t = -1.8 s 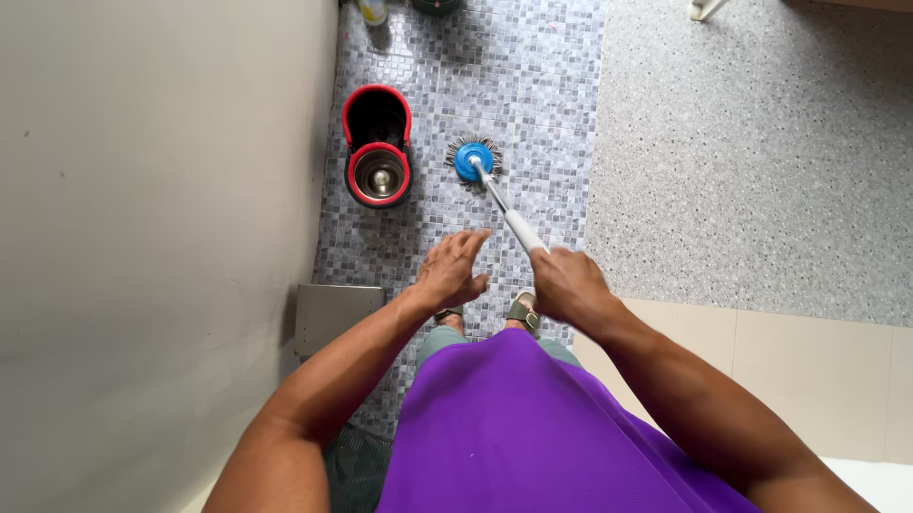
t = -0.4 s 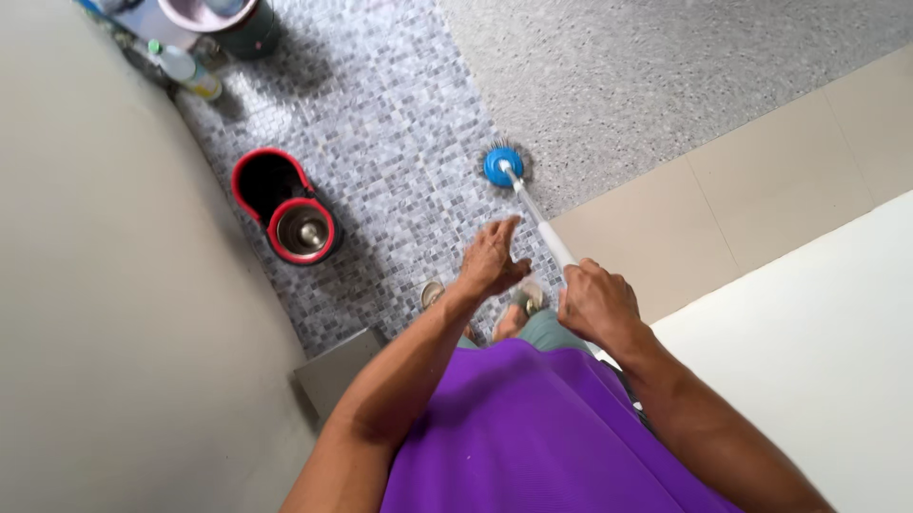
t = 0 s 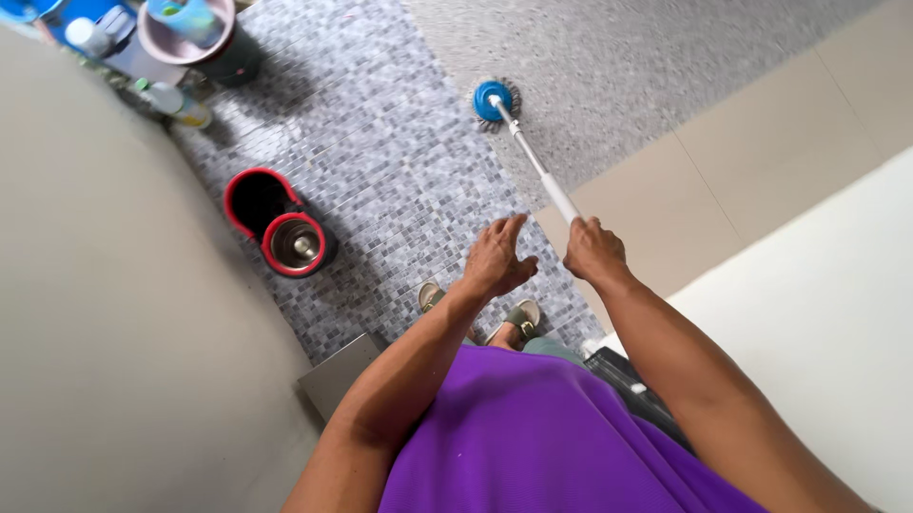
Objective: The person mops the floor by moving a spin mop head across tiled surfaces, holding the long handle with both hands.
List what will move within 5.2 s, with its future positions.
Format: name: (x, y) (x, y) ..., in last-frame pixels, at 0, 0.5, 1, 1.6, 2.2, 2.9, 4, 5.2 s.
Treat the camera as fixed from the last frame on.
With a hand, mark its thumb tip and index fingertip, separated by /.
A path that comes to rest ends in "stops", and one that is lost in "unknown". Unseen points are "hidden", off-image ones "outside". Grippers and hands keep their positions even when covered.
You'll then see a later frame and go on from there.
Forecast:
spin mop with blue head and white handle: (529, 152) (563, 190) (579, 210) (588, 189) (633, 162) (655, 132) (677, 101) (602, 31)
left hand: (532, 266)/(520, 215) (567, 274)/(559, 224) (566, 264)/(562, 216) (547, 253)/(551, 206) (555, 256)/(564, 211) (622, 213)/(631, 171) (625, 168)/(631, 127) (567, 122)/(572, 81)
right hand: (574, 248)/(578, 233) (600, 272)/(602, 265) (589, 295)/(593, 280) (582, 281)/(592, 270) (627, 258)/(641, 247) (651, 218)/(658, 210) (657, 198)/(665, 186) (597, 139)/(606, 119)

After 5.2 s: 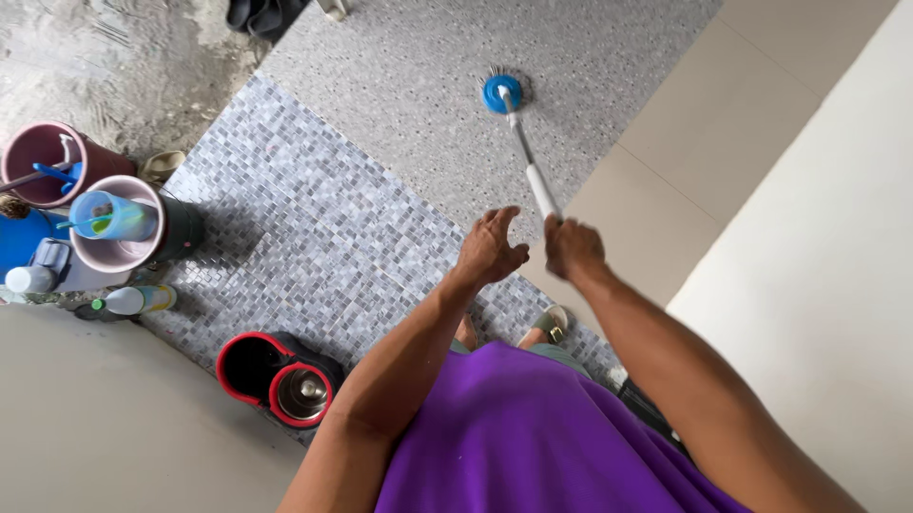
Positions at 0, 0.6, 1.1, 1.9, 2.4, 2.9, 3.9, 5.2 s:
spin mop with blue head and white handle: (524, 147) (500, 154) (491, 195) (517, 201) (591, 207) (552, 81) (601, 98) (684, 85)
left hand: (524, 252)/(513, 207) (522, 257)/(505, 217) (533, 276)/(512, 239) (542, 283)/(523, 247) (597, 266)/(582, 226) (565, 198)/(554, 163) (594, 157)/(592, 118) (659, 166)/(658, 126)
right hand: (557, 246)/(557, 223) (553, 244)/(545, 220) (566, 266)/(557, 251) (609, 257)/(598, 238) (636, 281)/(635, 271) (595, 154)/(596, 145) (661, 193)/(656, 173) (690, 180)/(697, 164)

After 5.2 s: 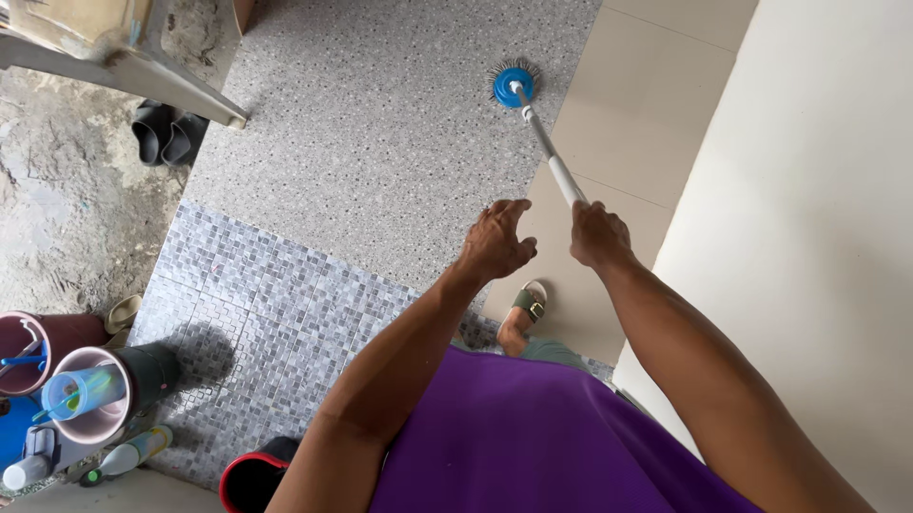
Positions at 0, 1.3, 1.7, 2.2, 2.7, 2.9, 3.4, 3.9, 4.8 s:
spin mop with blue head and white handle: (545, 143) (578, 62) (593, 63) outside outside outside outside (492, 19) (499, 19)
left hand: (531, 246)/(522, 202) (584, 153)/(578, 112) (589, 99)/(584, 61) (593, 86)/(580, 50) (587, 85)/(568, 50) (571, 95)/(553, 61) (538, 95)/(525, 60) (527, 103)/(514, 68) (539, 100)/(523, 66)
right hand: (578, 233)/(582, 212) (605, 157)/(610, 142) (627, 150)/(634, 135) (630, 89)/(639, 81) (610, 54)/(610, 47) (603, 94)/(602, 78) (556, 50)/(556, 50) (569, 62)/(569, 61) (592, 66)/(587, 62)

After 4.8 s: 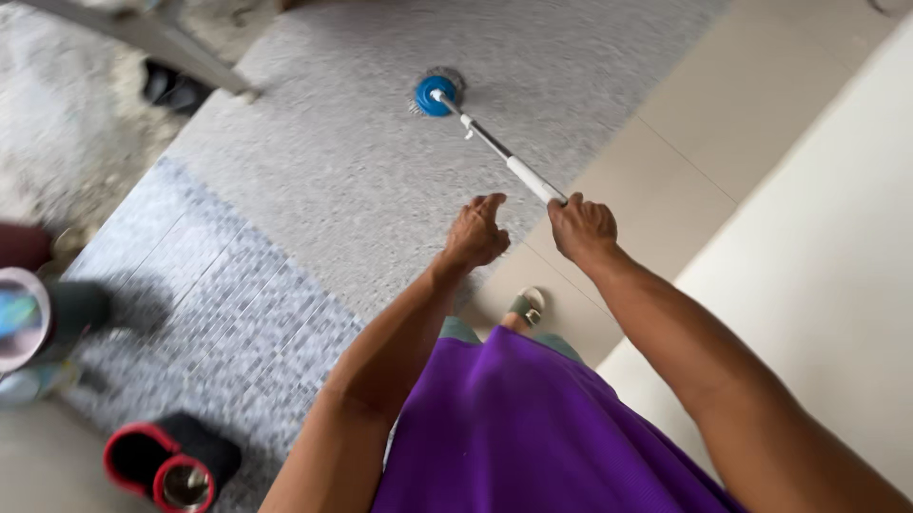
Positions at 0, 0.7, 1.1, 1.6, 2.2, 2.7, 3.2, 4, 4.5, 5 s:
spin mop with blue head and white handle: (494, 144) (601, 125) (595, 135) (565, 41) (580, 28) (630, 53) (644, 93) (702, 52) (767, 3) outside
left hand: (501, 239)/(500, 199) (581, 238)/(575, 196) (585, 210)/(581, 168) (562, 131)/(558, 93) (567, 124)/(564, 88) (614, 130)/(615, 93) (617, 137)/(619, 103) (669, 125)/(674, 90) (753, 89)/(748, 50) (770, 62)/(765, 28)
right hand: (564, 222)/(563, 214) (635, 211)/(641, 201) (625, 215)/(639, 203) (599, 145)/(601, 124) (630, 131)/(630, 109) (656, 160)/(662, 145) (647, 193)/(657, 174) (714, 147)/(718, 140) (763, 108)/(767, 98) (820, 63)/(817, 57)

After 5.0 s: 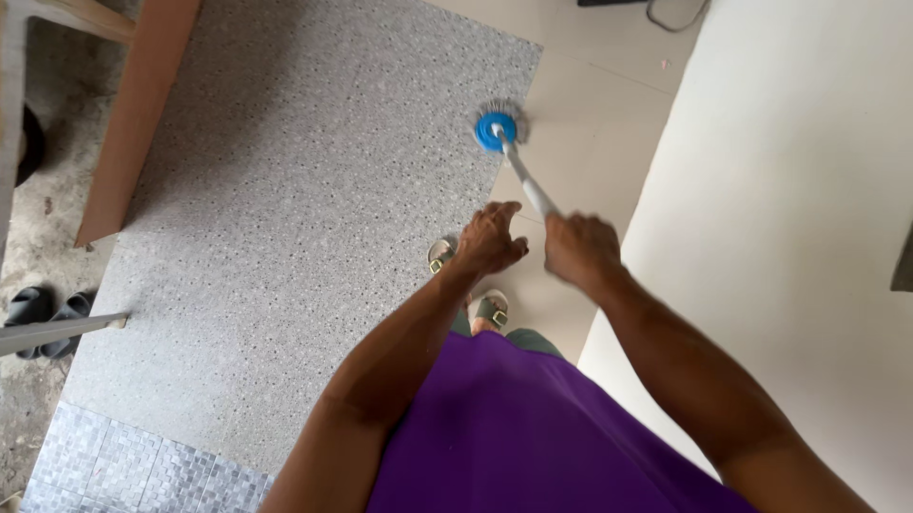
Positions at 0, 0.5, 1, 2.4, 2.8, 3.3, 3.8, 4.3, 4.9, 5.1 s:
spin mop with blue head and white handle: (519, 170) (532, 118) (529, 75) (493, 70) (451, 31) (445, 53) (439, 61) outside (443, 5) (462, 40)
left hand: (524, 247)/(514, 207) (522, 178)/(511, 140) (526, 169)/(509, 133) (501, 145)/(474, 115) (497, 147)/(472, 115) (483, 137)/(463, 104) (481, 122)/(459, 90) (516, 78)/(485, 54) (527, 84)/(490, 64) (520, 107)/(482, 90)
right hand: (560, 249)/(560, 236) (579, 202)/(579, 187) (559, 156)/(559, 144) (575, 112)/(565, 106) (529, 84)/(522, 76) (528, 105)/(522, 91) (520, 127)/(517, 108) (518, 21)/(514, 19) (530, 39)/(522, 37) (552, 86)/(544, 83)

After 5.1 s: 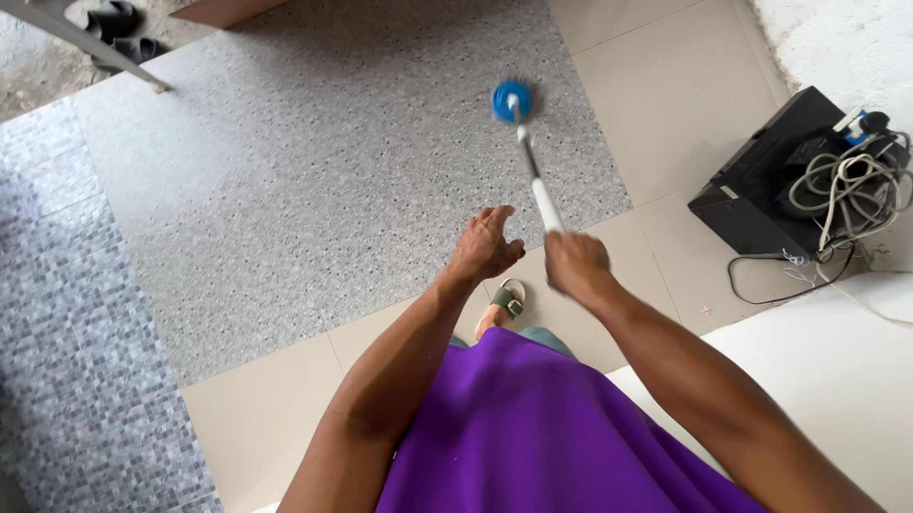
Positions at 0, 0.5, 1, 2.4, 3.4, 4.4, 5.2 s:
spin mop with blue head and white handle: (531, 162) (475, 179) (444, 207) (362, 194) (353, 227) (275, 331) (231, 357)
left hand: (520, 250)/(509, 210) (487, 297)/(474, 256) (460, 308)/(444, 270) (424, 288)/(395, 261) (432, 293)/(399, 273) (346, 339)/(316, 328) (310, 363)/(282, 349)
right hand: (560, 258)/(559, 249) (516, 267)/(516, 254) (503, 266)/(502, 255) (449, 225)/(440, 212) (442, 268)/(436, 248) (350, 318)/(345, 308) (311, 340)/(304, 321)

